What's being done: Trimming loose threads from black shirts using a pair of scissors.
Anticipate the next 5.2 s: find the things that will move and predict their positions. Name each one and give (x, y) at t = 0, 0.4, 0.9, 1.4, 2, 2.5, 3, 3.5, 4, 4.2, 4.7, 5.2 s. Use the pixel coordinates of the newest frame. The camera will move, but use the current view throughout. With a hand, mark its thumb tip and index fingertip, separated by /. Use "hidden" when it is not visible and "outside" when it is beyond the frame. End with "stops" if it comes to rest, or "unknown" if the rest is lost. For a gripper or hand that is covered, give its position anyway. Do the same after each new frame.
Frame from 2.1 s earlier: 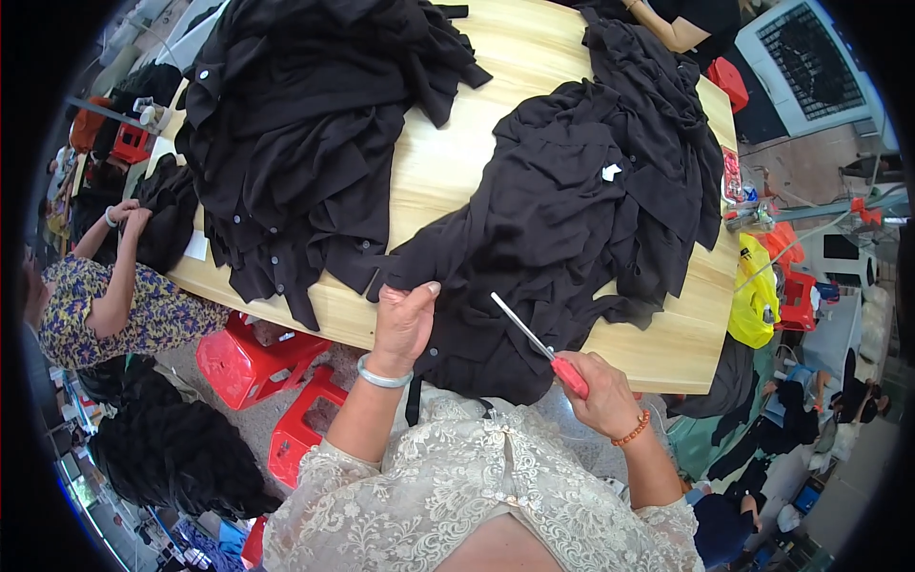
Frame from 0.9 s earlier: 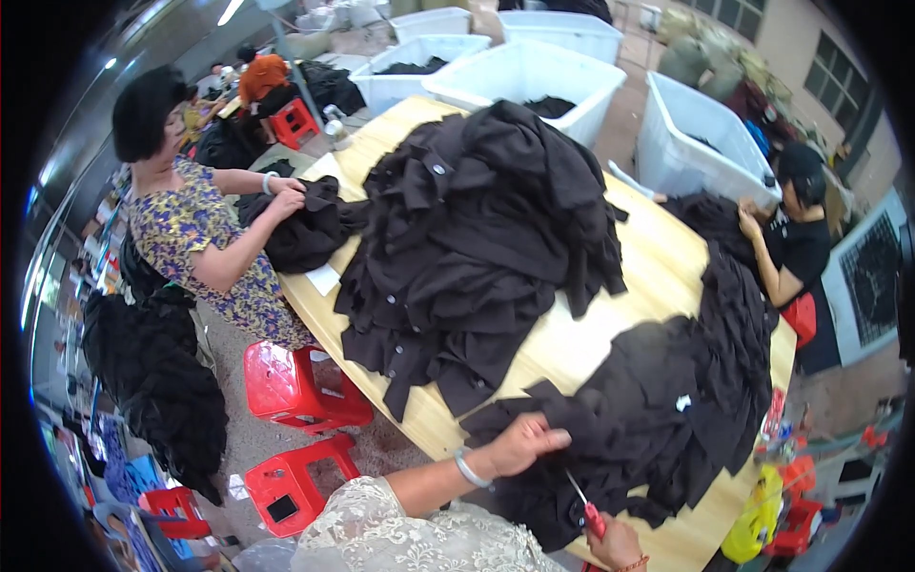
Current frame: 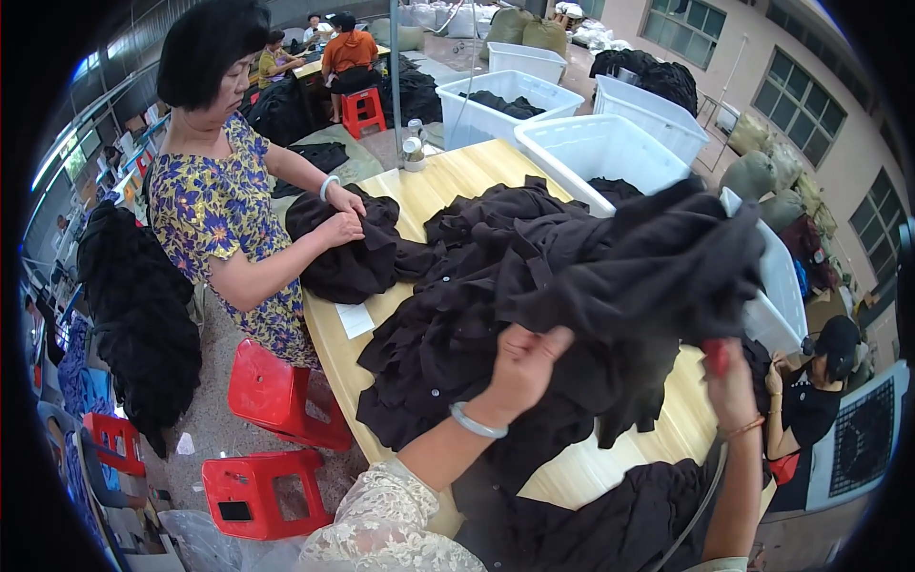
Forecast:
red-handled corded thread trimmer: (713, 352) (656, 493) outside outside outside outside outside outside outside outside outside outside
black buttoned shirt: (636, 272) (573, 279) (597, 251) stops
black buttoned shirt: (615, 529) (615, 529) (615, 529) outside outside outside outside outside (642, 568) (636, 566) outside outside
left hand: (560, 338)/(566, 314) (518, 419)/(516, 395) (511, 553)/(550, 550) outside outside outside (558, 550)/(548, 553) (556, 551)/(547, 560) outside outside outside outside
right hand: (709, 368)/(712, 349) (638, 515)/(639, 526) outside outside outside outside outside outside outside outside outside outside

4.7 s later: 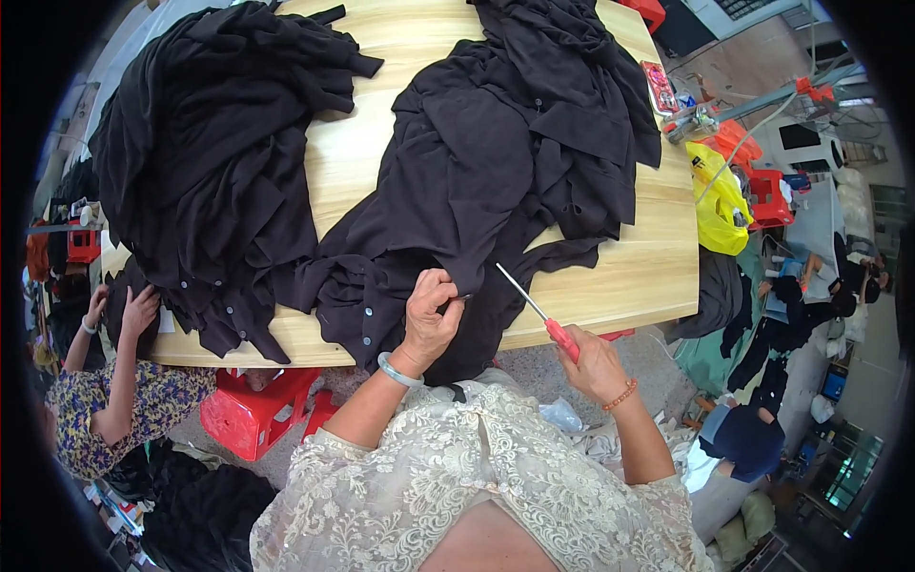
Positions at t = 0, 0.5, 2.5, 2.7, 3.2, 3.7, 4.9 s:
red-handled corded thread trimmer: (549, 322) (519, 283) (465, 156) (501, 194) (476, 253) (455, 268) (442, 289)
black buttoned shirt: (460, 172) (432, 170) (167, 160) stops
black buttoned shirt: hidden hidden (432, 233) (431, 236) (438, 223) (437, 215) (409, 223)
left hand: (455, 299)/(457, 293) (355, 272)/(366, 255) (393, 274)/(384, 252) (389, 321)/(386, 317) (363, 240)/(372, 256) (368, 233)/(359, 246) (327, 257)/(329, 248)
right hand: (559, 353)/(564, 340) (528, 314)/(530, 296) (476, 208)/(492, 188) (517, 229)/(527, 221) (503, 278)/(503, 255) (494, 288)/(480, 264) (474, 307)/(467, 292)

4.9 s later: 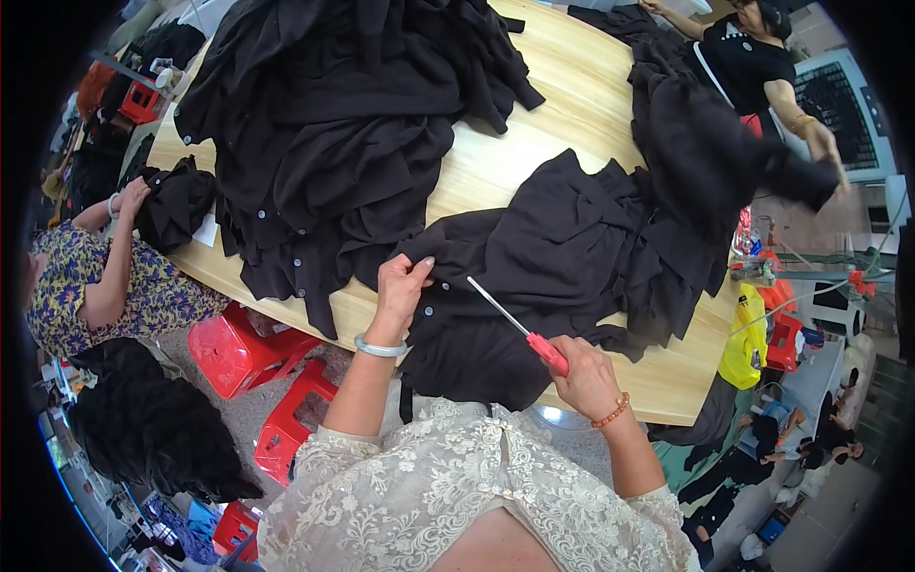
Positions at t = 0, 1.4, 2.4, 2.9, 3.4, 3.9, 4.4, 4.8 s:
red-handled corded thread trimmer: (530, 336) (528, 349) (536, 355) (528, 366) (557, 309) (558, 110) (579, 328) (631, 262)
black buttoned shirt: (522, 265) (521, 260) (527, 258) (522, 260) (488, 222) (406, 75) (434, 161) (455, 181)
black buttoned shirt: hidden hidden hidden hidden (485, 353) (485, 353) (516, 297) (575, 297)
left hand: (431, 257)/(434, 250) (436, 322)/(435, 310) (453, 303)/(450, 287) (447, 305)/(451, 294) (361, 286)/(349, 259) (282, 183)/(276, 162) (469, 374)/(448, 323) (548, 338)/(549, 299)
right hand: (551, 363)/(551, 349) (552, 375)/(551, 362) (550, 386)/(561, 377) (550, 392)/(556, 380) (563, 335)/(573, 324) (570, 152)/(592, 160) (538, 362)/(570, 346) (598, 303)/(605, 287)

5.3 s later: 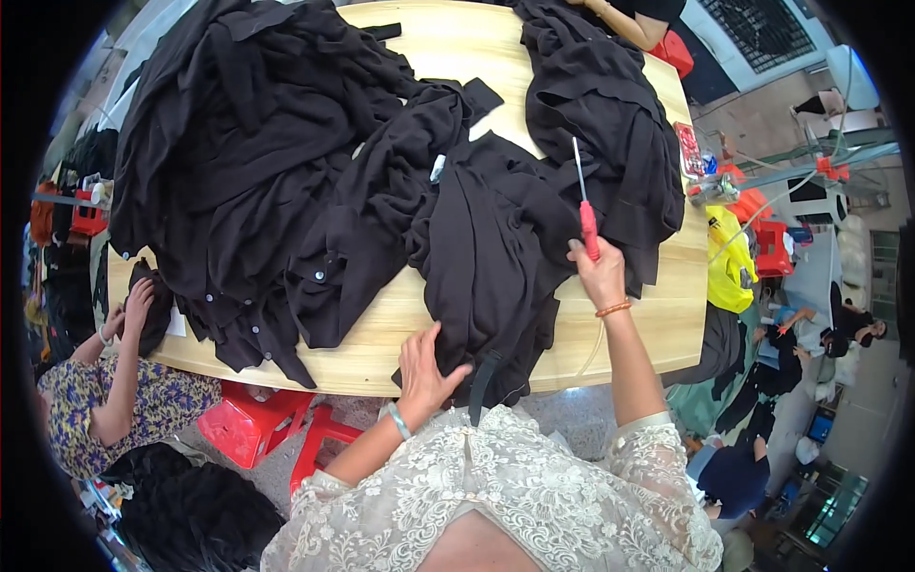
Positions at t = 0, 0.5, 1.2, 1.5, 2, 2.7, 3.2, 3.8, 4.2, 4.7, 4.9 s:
red-handled corded thread trimmer: (586, 206) (518, 211) (579, 207) (578, 282) (542, 358) (546, 351) (522, 340) (547, 337) (490, 85) (453, 208) (520, 229)
black buttoned shirt: (493, 250) (491, 255) (487, 246) (488, 243) (492, 241) (491, 238) (490, 229) (483, 256) (293, 118) (291, 115) (324, 124)
left hand: (461, 366)/(436, 324) (446, 358)/(432, 346) (441, 308)/(424, 287) (455, 299)/(455, 278) (454, 308)/(457, 299) (432, 278)/(444, 283) (435, 291)/(442, 295) (437, 405)/(444, 381) (218, 301)/(196, 286) (286, 196)/(271, 172) (277, 198)/(270, 189)
right hand: (571, 243)/(582, 248) (510, 271)/(529, 252) (581, 233)/(595, 241) (580, 312)/(594, 305) (561, 383)/(563, 368) (567, 374)/(560, 354) (546, 369)/(550, 353) (550, 350)/(552, 331) (483, 90)/(475, 62) (484, 232)/(467, 206) (529, 256)/(529, 242)

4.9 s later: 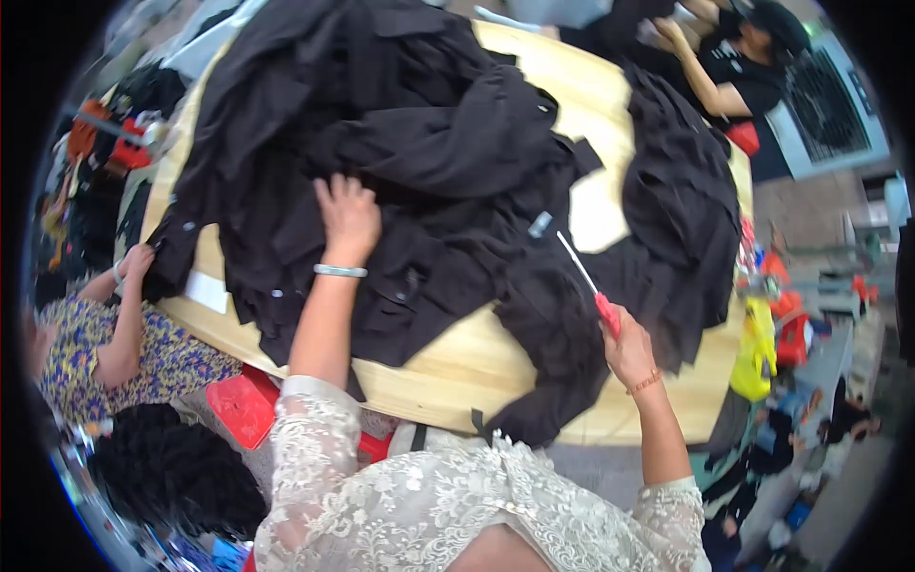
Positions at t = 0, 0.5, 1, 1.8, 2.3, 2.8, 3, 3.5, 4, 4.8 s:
red-handled corded thread trimmer: (599, 297) (592, 295) (494, 346) (600, 310) (580, 393) (542, 424) (548, 419) (520, 408) (545, 390) (547, 401)
black buttoned shirt: (436, 143) (430, 163) stops
black buttoned shirt: (565, 315) (562, 318) (532, 340) (527, 342) (530, 348) (533, 349) (528, 342) (541, 329) (542, 352) (551, 354)
left hand: (369, 203)/(364, 191) (519, 427)/(514, 404) (501, 364)/(502, 344) (467, 364)/(466, 356) (493, 388)/(492, 380) (488, 383)/(486, 385) (455, 359)/(438, 358) (416, 328)/(411, 334) (432, 319)/(442, 319) (471, 334)/(470, 336)
right hand: (602, 324)/(604, 311) (566, 342)/(590, 325) (512, 405)/(516, 370) (595, 343)/(609, 339) (586, 413)/(596, 402) (561, 444)/(568, 433) (562, 439)/(565, 424) (543, 426)/(544, 412) (561, 411)/(564, 398) (561, 427)/(572, 416)

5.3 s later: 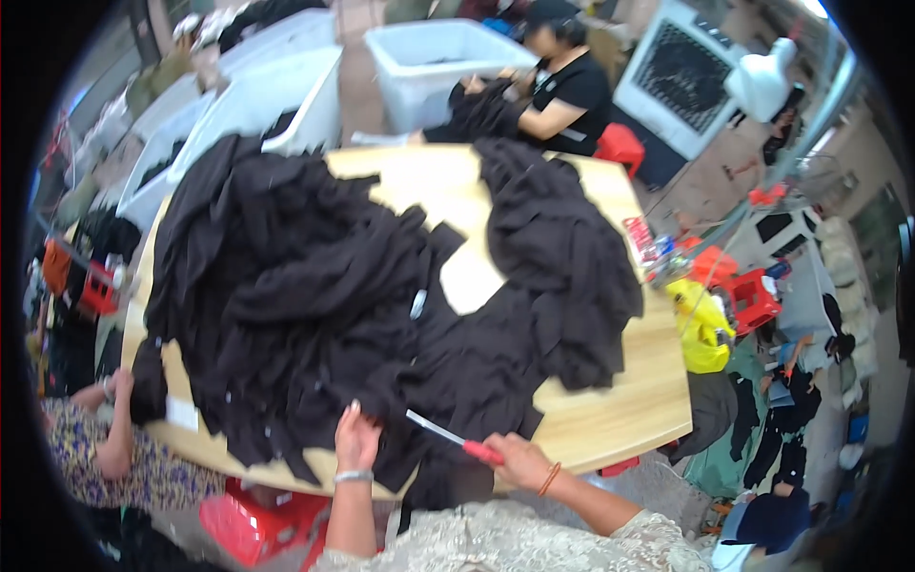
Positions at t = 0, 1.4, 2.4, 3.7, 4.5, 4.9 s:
red-handled corded thread trimmer: (467, 445) hidden (308, 276) (428, 283) (415, 327) (492, 258)
black buttoned shirt: (465, 379) (246, 163) (257, 206) (265, 247) stops
black buttoned shirt: hidden (361, 400) (361, 400) (435, 397) (416, 406) (409, 343)
left hand: (356, 403)/(361, 398) (103, 324)/(99, 310) (206, 238)/(189, 224) (417, 384)/(401, 358) (393, 422)/(392, 413) (397, 422)/(371, 396)
right hand: (487, 459)/(490, 448) (354, 174)/(348, 156) (333, 298)/(305, 276) (434, 326)/(443, 314) (431, 359)/(439, 344) (493, 298)/(507, 290)

